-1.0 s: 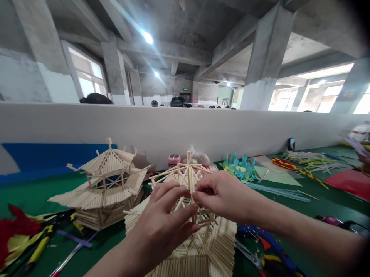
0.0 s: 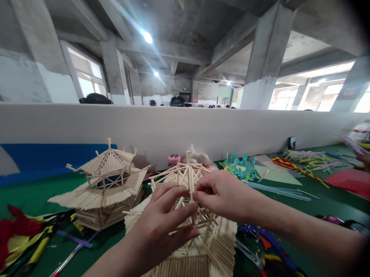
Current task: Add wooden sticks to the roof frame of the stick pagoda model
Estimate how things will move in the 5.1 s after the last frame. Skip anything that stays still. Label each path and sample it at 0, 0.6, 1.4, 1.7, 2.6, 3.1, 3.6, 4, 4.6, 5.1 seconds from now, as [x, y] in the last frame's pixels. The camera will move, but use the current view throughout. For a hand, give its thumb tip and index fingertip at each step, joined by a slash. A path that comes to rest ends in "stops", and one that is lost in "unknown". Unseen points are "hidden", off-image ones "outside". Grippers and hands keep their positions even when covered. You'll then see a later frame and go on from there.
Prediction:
thin wooden stick: [191, 185] [191, 185] [192, 186] [191, 186] [192, 187] [191, 186] [192, 188] [192, 188] [193, 193] [194, 204]
left hand: [193, 224]/[197, 212] [192, 221]/[198, 213] [189, 219]/[199, 212] [189, 219]/[199, 211] [196, 221]/[201, 211] [195, 223]/[200, 213] [196, 222]/[202, 212] [194, 221]/[200, 213] [193, 227]/[188, 221] [198, 218]/[198, 216]
right hand: [203, 196]/[209, 205] [203, 197]/[210, 207] [202, 180]/[204, 185] [194, 178]/[205, 188] [189, 178]/[206, 184] [190, 178]/[205, 184] [191, 180]/[204, 185] [191, 180]/[203, 185] [206, 180]/[201, 177] [198, 194]/[201, 200]

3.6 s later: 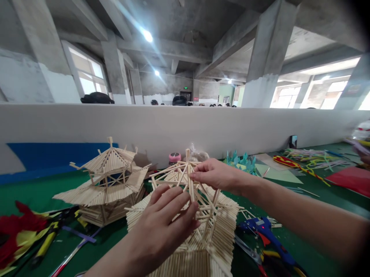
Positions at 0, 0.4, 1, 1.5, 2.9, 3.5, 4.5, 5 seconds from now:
thin wooden stick: [191, 185] [191, 185] [192, 190] [193, 200] [192, 201] [191, 187] [193, 191] [193, 191]
left hand: [195, 217]/[200, 208] [193, 216]/[199, 209] [191, 222]/[187, 216] [196, 214]/[197, 212] [196, 216]/[194, 213] [182, 224]/[198, 214] outside outside
right hand: [190, 178]/[202, 183] [190, 177]/[202, 183] [205, 178]/[200, 174] [196, 191]/[199, 197] [194, 192]/[197, 197] [194, 184]/[191, 169] [251, 179]/[247, 166] outside/[265, 270]

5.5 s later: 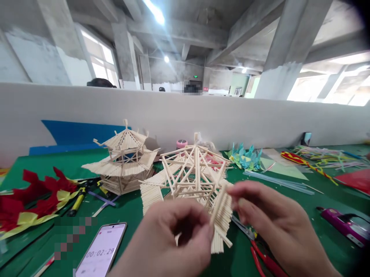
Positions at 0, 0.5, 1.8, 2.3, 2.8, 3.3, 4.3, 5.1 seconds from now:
thin wooden stick: [174, 232] [198, 176] [193, 214] [194, 162] [200, 165] stops
thin wooden stick: hidden [211, 164] [215, 172] [214, 170] [204, 165] [203, 166] [219, 167] [247, 259]
right hand: [237, 205]/[230, 200] [209, 147]/[204, 145] [214, 158]/[208, 150] [210, 150]/[207, 149] [204, 144]/[203, 150] [202, 145]/[204, 154] [208, 142]/[208, 148] [237, 223]/[234, 230]

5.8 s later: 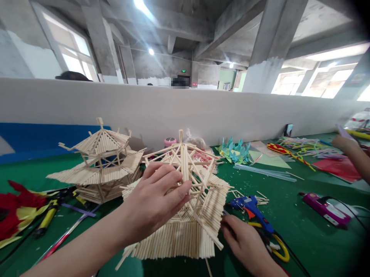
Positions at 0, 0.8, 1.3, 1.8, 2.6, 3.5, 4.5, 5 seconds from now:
thin wooden stick: [214, 215] [187, 167] [187, 167] [187, 166] [185, 165] stops
right hand: [226, 227]/[221, 229] [188, 147]/[180, 143] [187, 148]/[180, 148] [186, 148]/[179, 148] [187, 151]/[177, 147] [186, 150]/[192, 162] [190, 146]/[183, 145] [188, 149]/[182, 151]

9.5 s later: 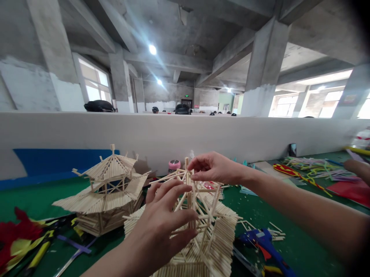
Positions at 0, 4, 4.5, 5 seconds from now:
thin wooden stick: [193, 192] hidden outside outside
red and yellow scissors: [252, 270] outside outside outside
right hand: [193, 178]/[187, 175] outside outside outside

